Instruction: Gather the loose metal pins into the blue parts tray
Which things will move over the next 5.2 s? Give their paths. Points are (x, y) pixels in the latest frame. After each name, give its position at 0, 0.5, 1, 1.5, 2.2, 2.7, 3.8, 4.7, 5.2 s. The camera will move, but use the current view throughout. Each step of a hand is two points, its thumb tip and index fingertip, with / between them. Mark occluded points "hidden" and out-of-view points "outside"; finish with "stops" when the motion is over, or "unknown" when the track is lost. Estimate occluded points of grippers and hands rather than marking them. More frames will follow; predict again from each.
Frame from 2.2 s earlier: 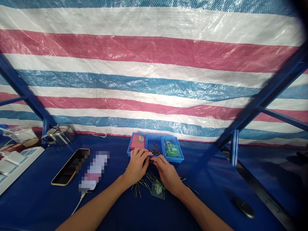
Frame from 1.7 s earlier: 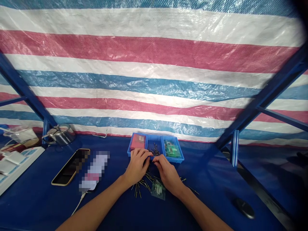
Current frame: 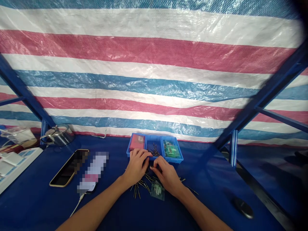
right hand: (153, 166)/(155, 169) (152, 167)/(155, 170) (152, 168)/(156, 171) (152, 168)/(156, 171) (150, 171)/(155, 173) (150, 171)/(155, 173) (155, 164)/(153, 167) (156, 162)/(151, 162) (155, 163)/(152, 164)

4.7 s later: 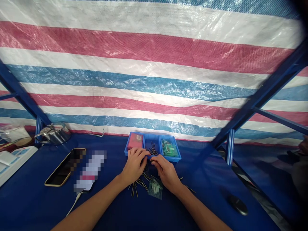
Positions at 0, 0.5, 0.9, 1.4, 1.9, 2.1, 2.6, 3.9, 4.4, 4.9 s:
right hand: (155, 161)/(150, 161) (154, 161)/(150, 163) (152, 165)/(154, 167) (151, 165)/(154, 168) (151, 164)/(153, 167) (152, 163)/(151, 166) (154, 163)/(149, 164) (150, 166)/(153, 169) (150, 167)/(152, 169) (148, 169)/(151, 171)

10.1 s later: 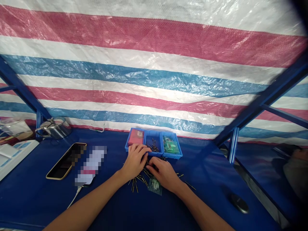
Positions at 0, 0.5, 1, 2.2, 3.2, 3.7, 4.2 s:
thin metal pin: hidden hidden (148, 167) (151, 156) (154, 152) (153, 155) (153, 155)
right hand: (148, 166)/(152, 169) (148, 167)/(151, 169) (150, 165)/(150, 167) (157, 158)/(149, 156) (159, 155)/(152, 154) (156, 157)/(152, 157) (156, 157)/(153, 158)

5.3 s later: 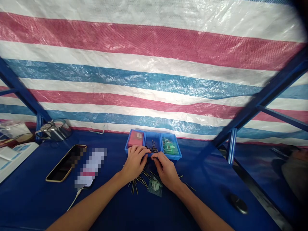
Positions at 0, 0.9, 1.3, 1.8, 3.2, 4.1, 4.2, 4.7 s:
right hand: (155, 158)/(150, 158) (154, 160)/(149, 161) (154, 161)/(149, 162) (154, 161)/(149, 162) (152, 163)/(148, 165) (153, 160)/(151, 163) stops

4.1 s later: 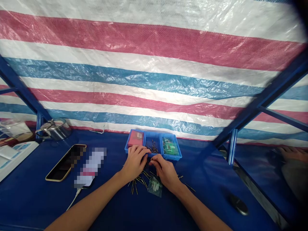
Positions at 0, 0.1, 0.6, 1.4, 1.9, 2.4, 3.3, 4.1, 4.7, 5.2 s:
right hand: (153, 160)/(151, 162) (152, 161)/(153, 164) (151, 162)/(152, 165) (151, 162)/(153, 164) (153, 160)/(147, 160) (151, 163)/(152, 165) stops

